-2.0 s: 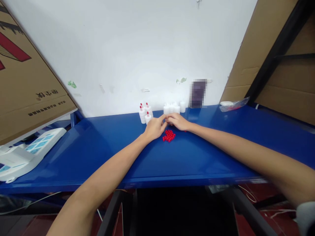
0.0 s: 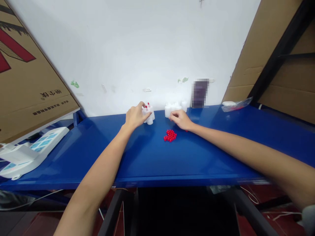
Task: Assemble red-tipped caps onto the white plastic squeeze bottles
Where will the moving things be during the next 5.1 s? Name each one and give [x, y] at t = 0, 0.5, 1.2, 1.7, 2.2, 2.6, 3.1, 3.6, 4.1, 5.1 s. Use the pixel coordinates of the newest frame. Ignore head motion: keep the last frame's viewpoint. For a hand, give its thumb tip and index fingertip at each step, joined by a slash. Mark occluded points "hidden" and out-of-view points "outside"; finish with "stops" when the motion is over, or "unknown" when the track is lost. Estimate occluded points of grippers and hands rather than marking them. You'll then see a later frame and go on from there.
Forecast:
stack of white nozzle caps: hidden [176, 113] [171, 116] [170, 116] [172, 117] [171, 118] [172, 118] [169, 115] [170, 117] hidden
small red tip: [187, 131] [187, 131] [187, 131] [187, 131] [187, 131] hidden hidden hidden [163, 116] hidden
left hand: [150, 113]/[145, 109] [148, 114]/[144, 109] [184, 140]/[179, 143] [190, 142]/[189, 136] [189, 142]/[191, 132] [191, 141]/[190, 135] [188, 140]/[185, 139] [181, 128]/[183, 127] [165, 118]/[166, 117] [166, 122]/[170, 120]
right hand: [169, 117]/[173, 122] [176, 109]/[177, 111] [173, 110]/[175, 111] [172, 111]/[173, 110] [174, 112]/[173, 112] [172, 113]/[171, 113] [172, 114]/[170, 113] [169, 117]/[168, 119] [168, 119]/[164, 119] [165, 119]/[164, 122]

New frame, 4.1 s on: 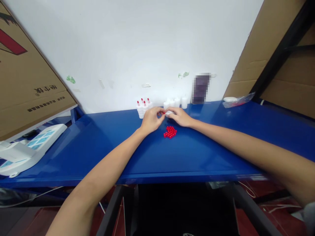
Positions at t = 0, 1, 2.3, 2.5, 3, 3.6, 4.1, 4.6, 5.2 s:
small red tip: [162, 113] hidden [153, 115] [152, 113] stops
left hand: [164, 115]/[166, 113] [166, 118]/[169, 116] [159, 122]/[148, 127] [155, 120]/[148, 126] [159, 132]/[152, 131] [167, 141]/[161, 136] [166, 137]/[161, 136] stops

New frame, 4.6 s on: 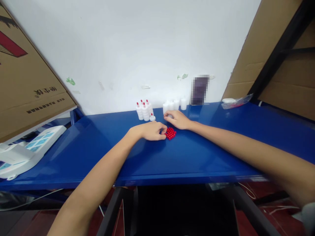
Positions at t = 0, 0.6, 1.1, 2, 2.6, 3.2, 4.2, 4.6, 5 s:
left hand: [165, 138]/[160, 137] [165, 138]/[161, 137] [166, 138]/[161, 137] [165, 136]/[158, 137] [168, 135]/[159, 139] [168, 134]/[159, 138] [165, 120]/[163, 121] stops

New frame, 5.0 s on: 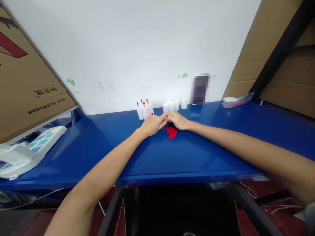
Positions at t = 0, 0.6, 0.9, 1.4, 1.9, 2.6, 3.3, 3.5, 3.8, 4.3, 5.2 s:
white nozzle cap: hidden [164, 111] [153, 109] [153, 112] stops
white nozzle cap: hidden hidden hidden hidden hidden hidden hidden hidden hidden [166, 113] [152, 111]
left hand: [166, 121]/[164, 120] [161, 109]/[157, 118] [151, 106]/[148, 116] [152, 110]/[148, 119] [153, 110]/[150, 119] [165, 114]/[160, 120] [166, 122]/[163, 122] [167, 122]/[164, 122] [168, 122]/[165, 123] [165, 112]/[162, 120] [152, 107]/[149, 116]
right hand: [166, 119]/[167, 122] [166, 111]/[165, 112] [166, 113]/[166, 114] [166, 114]/[167, 117] [166, 113]/[167, 117] [168, 107]/[167, 116] [164, 120]/[165, 118] [167, 119]/[167, 118] [168, 119]/[167, 118] [164, 113]/[163, 114] [165, 117]/[170, 124]

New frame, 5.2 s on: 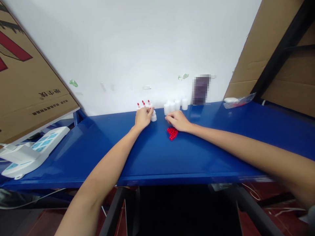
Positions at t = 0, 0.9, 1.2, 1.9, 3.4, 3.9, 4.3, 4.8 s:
left hand: [153, 107]/[150, 117] [162, 120]/[161, 121] [162, 123]/[162, 122] [160, 121]/[164, 120] [166, 119]/[170, 119] [167, 120]/[170, 121] [166, 119]/[169, 121] [168, 121]/[170, 119]
right hand: [166, 118]/[171, 124] [166, 117]/[165, 116] [168, 119]/[164, 117] [169, 119]/[164, 116] [168, 120]/[164, 121] [169, 118]/[167, 120] [169, 118]/[168, 118] [170, 118]/[170, 119]

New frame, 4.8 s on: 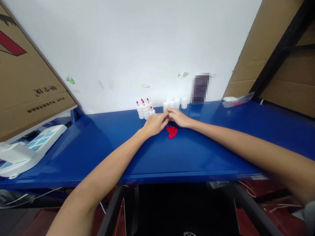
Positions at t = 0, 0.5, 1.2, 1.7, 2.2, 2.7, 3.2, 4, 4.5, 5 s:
white nozzle cap: hidden [162, 111] [147, 104] [146, 106] [148, 106] [149, 107] [151, 109] stops
left hand: [168, 120]/[170, 117] [159, 110]/[159, 109] [149, 104]/[150, 103] [150, 105]/[151, 104] [152, 106]/[152, 104] [149, 105]/[151, 103] [163, 120]/[165, 117] [165, 121]/[165, 119] stops
right hand: [169, 116]/[169, 117] [166, 113]/[165, 116] [168, 118]/[163, 115] [168, 120]/[163, 118] [168, 122]/[164, 120] [167, 121]/[163, 120] [167, 118]/[164, 116] [169, 114]/[166, 111] [171, 113]/[168, 111] [168, 115]/[166, 114]

